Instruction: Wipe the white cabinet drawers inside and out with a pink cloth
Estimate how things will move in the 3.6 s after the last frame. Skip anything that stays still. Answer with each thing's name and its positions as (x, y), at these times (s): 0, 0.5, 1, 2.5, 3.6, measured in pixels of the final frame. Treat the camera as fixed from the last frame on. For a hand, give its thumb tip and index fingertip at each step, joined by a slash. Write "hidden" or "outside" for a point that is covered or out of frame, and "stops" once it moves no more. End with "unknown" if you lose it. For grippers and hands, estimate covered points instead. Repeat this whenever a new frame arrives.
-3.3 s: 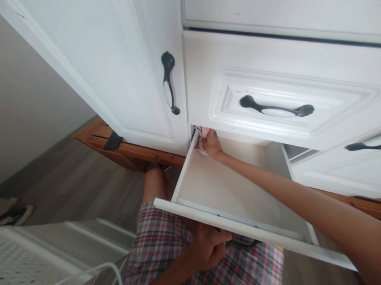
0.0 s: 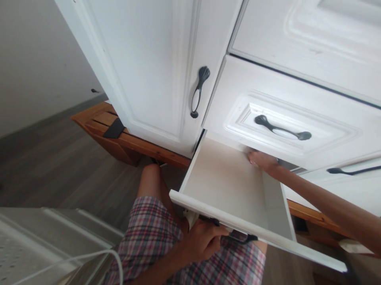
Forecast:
pink cloth: hidden (229, 147) (208, 139) hidden (256, 221)

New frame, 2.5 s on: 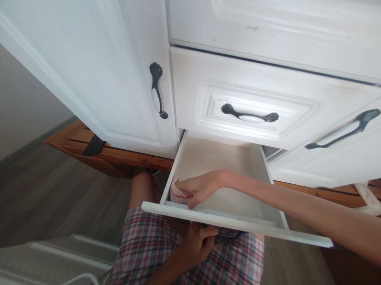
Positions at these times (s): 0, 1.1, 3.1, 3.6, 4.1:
pink cloth: hidden (247, 210) hidden (191, 148) (178, 188)

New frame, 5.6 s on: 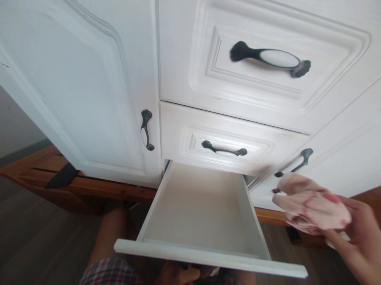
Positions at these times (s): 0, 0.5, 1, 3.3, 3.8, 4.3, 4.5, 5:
pink cloth: (311, 206) (282, 225) (257, 242) (239, 180) (172, 178) (208, 196) (220, 196) (226, 196)
white drawer with black handle: hidden (210, 200) (209, 186) (209, 181) stops

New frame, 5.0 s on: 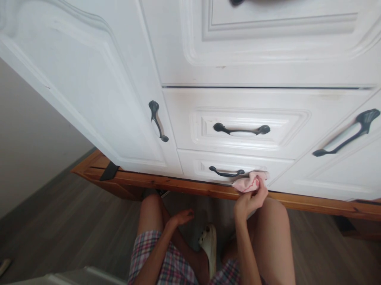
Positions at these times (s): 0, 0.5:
pink cloth: (249, 181) (266, 185)
right hand: (252, 188)/(257, 178) (280, 188)/(274, 175)

